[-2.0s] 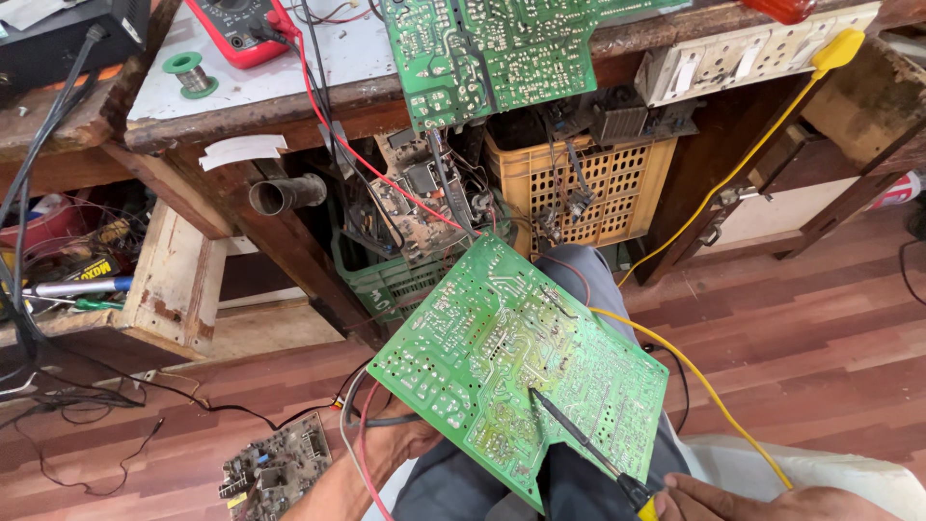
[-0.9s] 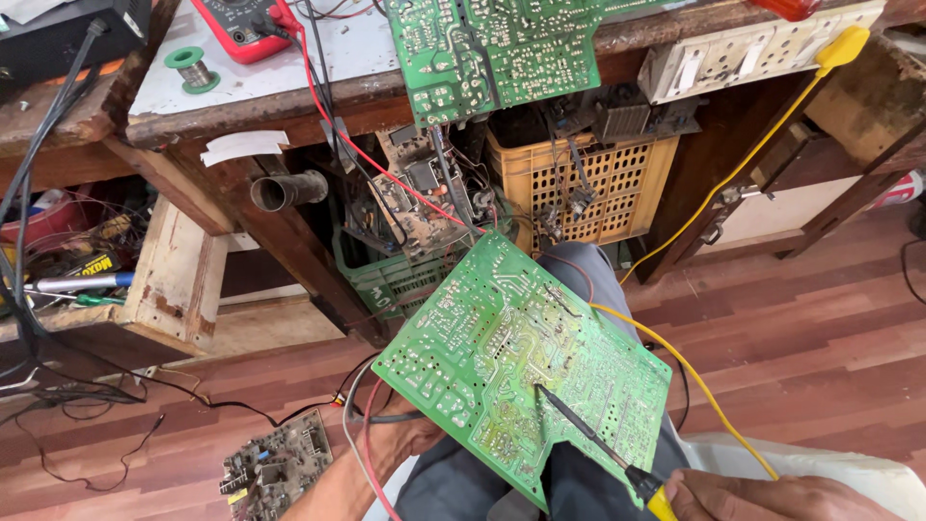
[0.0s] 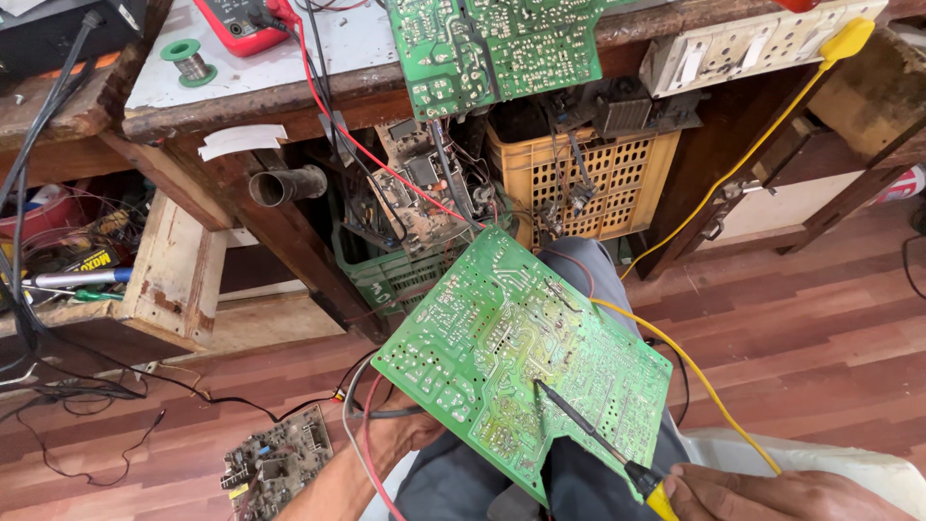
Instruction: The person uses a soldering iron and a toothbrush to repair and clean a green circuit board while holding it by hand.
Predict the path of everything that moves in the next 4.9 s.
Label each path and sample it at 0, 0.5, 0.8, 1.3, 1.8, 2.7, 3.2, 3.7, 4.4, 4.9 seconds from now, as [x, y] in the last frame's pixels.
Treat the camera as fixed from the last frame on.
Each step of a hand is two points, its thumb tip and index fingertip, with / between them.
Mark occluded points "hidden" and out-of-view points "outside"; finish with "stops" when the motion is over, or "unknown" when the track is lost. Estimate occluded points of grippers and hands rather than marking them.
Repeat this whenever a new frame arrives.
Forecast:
yellow soldering iron: [658, 498] [649, 499] [673, 495] [660, 497] [650, 497] [659, 496] [652, 498] [665, 500] [658, 492] [682, 481]
left hand: [484, 386]/[489, 368] [476, 376]/[480, 357] [483, 379]/[492, 356] [478, 379]/[485, 357] [476, 376]/[484, 353] [472, 377]/[480, 357] [471, 369]/[482, 348] [461, 367]/[470, 350] [467, 363]/[477, 349] [466, 359]/[482, 344]
right hand: [724, 520]/[683, 484] outside/[680, 480] [737, 520]/[690, 477] outside/[670, 486] [728, 518]/[679, 481] outside/[669, 486] outside/[677, 485] outside/[693, 473] outside/[675, 481] [727, 514]/[683, 488]

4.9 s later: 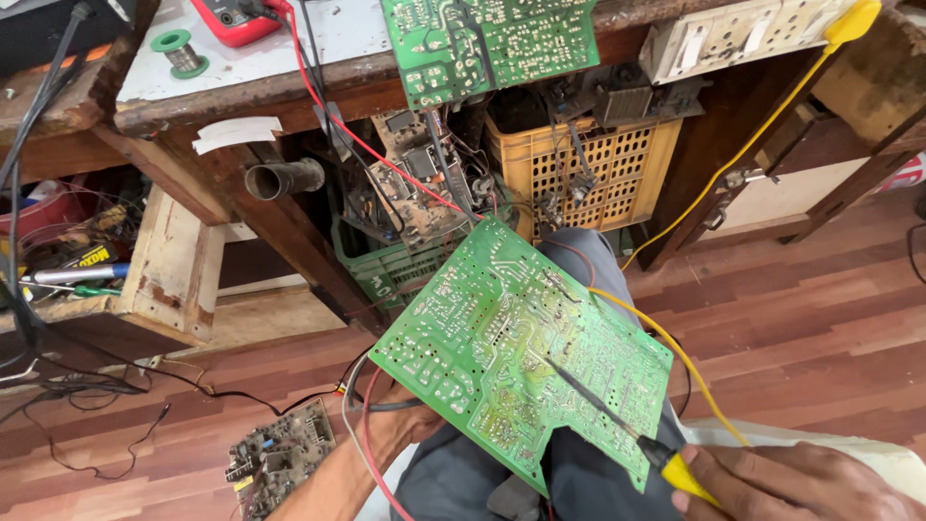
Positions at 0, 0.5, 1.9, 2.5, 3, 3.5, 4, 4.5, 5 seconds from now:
yellow soldering iron: [676, 469] [668, 443] [664, 422] [673, 415] [680, 418] [675, 416] [673, 415] [672, 411] [666, 400]
left hand: [460, 351]/[476, 336] [464, 369]/[475, 336] [481, 356]/[498, 332] [469, 353]/[485, 325] [473, 360]/[487, 336] [467, 351]/[486, 331] [470, 349]/[488, 330] [462, 342]/[484, 325] [446, 329]/[470, 317]
right hand: [721, 501]/[676, 475] [702, 477]/[685, 448] [690, 443]/[686, 427] [701, 425]/[693, 415] [705, 423]/[696, 413] [700, 419]/[693, 410] [700, 430]/[688, 417] [696, 428]/[687, 419] [690, 414]/[676, 401]

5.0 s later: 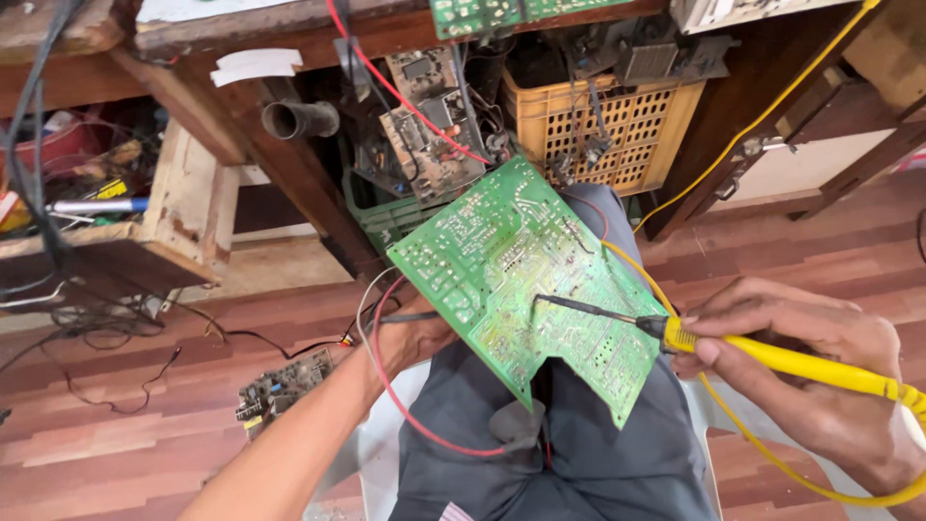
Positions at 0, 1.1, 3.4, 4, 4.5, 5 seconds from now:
green circuit board with brown flux stains: [528, 279] [528, 294] hidden hidden [566, 272] [566, 272]
yellow soldering iron: [679, 334] [686, 352] hidden hidden hidden [728, 373]
green and white toothbrush: hidden hidden outside outside outside [575, 349]
left hand: [460, 275]/[483, 266] [474, 290]/[497, 265] outside outside outside [569, 352]/[557, 364]
right hand: [701, 347]/[689, 336] [717, 367]/[699, 351] unknown

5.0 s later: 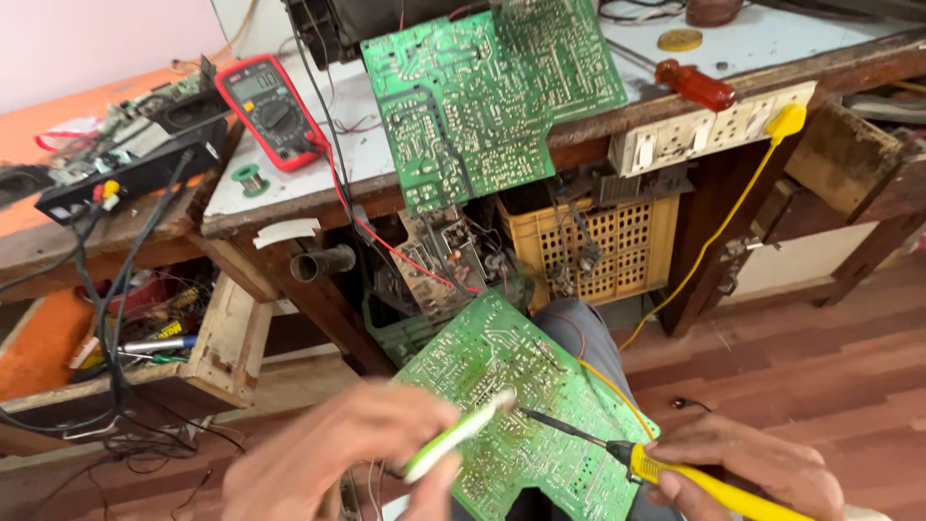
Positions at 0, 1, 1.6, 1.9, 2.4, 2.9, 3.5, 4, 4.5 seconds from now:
green circuit board with brown flux stains: [514, 405] [514, 405] [473, 405] [481, 397] [479, 400] [461, 411] [417, 431] stops
yellow soldering iron: [644, 462] [610, 473] [598, 476] [594, 473] [588, 476] [561, 460] [535, 468] [526, 467] [521, 465]
green and white toothbrush: [449, 439] [412, 465] [424, 434] [403, 348] [416, 309] [405, 319] [432, 422] [403, 419] [416, 419]
left hand: [454, 442]/[432, 448] outside [385, 485]/[389, 427] [400, 438]/[389, 356] [418, 398]/[401, 329] [395, 390]/[397, 327] [407, 490]/[414, 429] [386, 473]/[387, 428] [398, 486]/[403, 429]
right hand: [672, 469]/[667, 454] [631, 485]/[620, 470] [613, 482]/[611, 470] [609, 486]/[607, 470] [600, 490]/[596, 472] [576, 478]/[571, 452] [547, 490]/[541, 473] [537, 484]/[533, 466] [531, 486]/[527, 466]

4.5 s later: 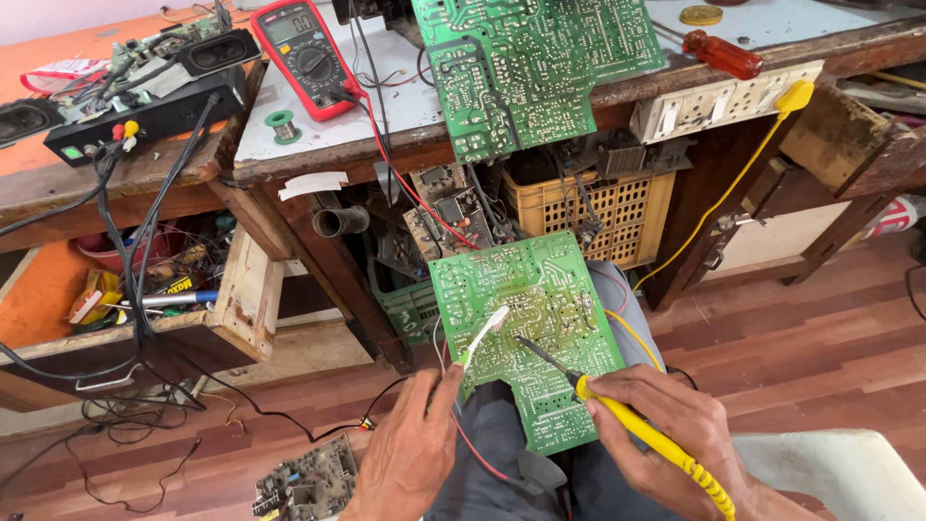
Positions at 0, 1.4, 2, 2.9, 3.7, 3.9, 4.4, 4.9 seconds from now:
yellow soldering iron: [586, 386] [635, 363] [592, 388] [582, 386] [631, 370] [634, 376] [617, 382] [599, 385]
green and white toothbrush: [466, 357] [473, 376] [467, 377] [466, 378] [474, 384] [491, 400] [491, 402] [460, 376]
left hand: [449, 420]/[454, 367] [433, 454]/[475, 391] [433, 440]/[463, 378] [434, 439]/[463, 376] [443, 466]/[475, 398] [455, 460]/[484, 399] [451, 462]/[489, 409] [439, 436]/[456, 381]
right hand: [595, 405]/[594, 386] [656, 367]/[656, 353] [605, 401]/[606, 384] [591, 408]/[587, 390] [651, 375]/[652, 364] [651, 377]/[652, 364] [634, 387]/[633, 374] [609, 396]/[610, 383]

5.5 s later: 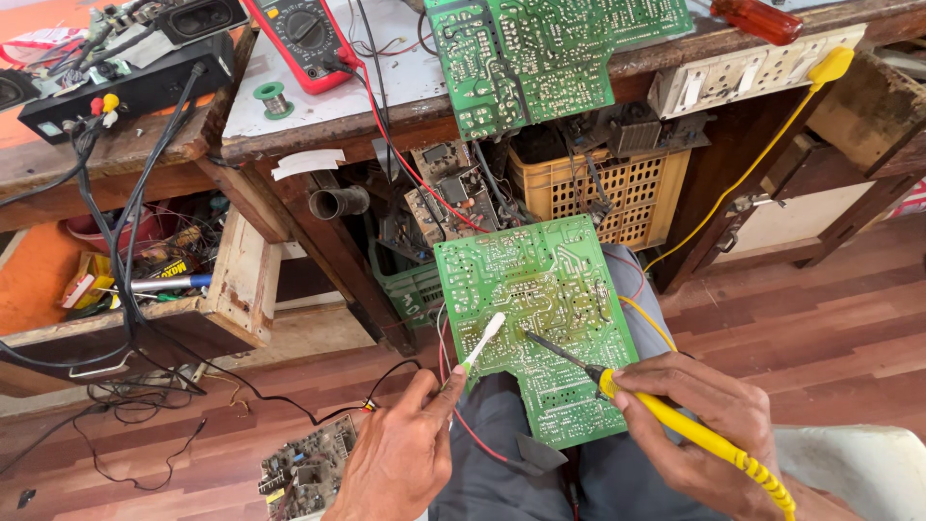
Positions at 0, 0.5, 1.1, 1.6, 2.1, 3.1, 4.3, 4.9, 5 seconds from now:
yellow soldering iron: [609, 382] [602, 393] [597, 398] [599, 400] [602, 402] [622, 363] [686, 312] [682, 323] [671, 331]
green and white toothbrush: [466, 363] [467, 365] [469, 365] [472, 367] [471, 367] [470, 369] [504, 374] [524, 408] [488, 372]
left hand: [443, 426]/[461, 369] [443, 428]/[464, 369] [443, 428]/[467, 372] [443, 429]/[467, 373] [440, 431]/[466, 370] [442, 431]/[466, 372] [464, 460]/[491, 392] [485, 463]/[523, 412] [461, 443]/[489, 381]
right hand: [622, 392]/[623, 377] [611, 407]/[615, 393] [608, 418]/[607, 401] [608, 417]/[610, 403] [611, 420]/[613, 404] [636, 376]/[631, 358] [715, 318]/[706, 299] [715, 332]/[699, 317] [699, 332]/[687, 316]

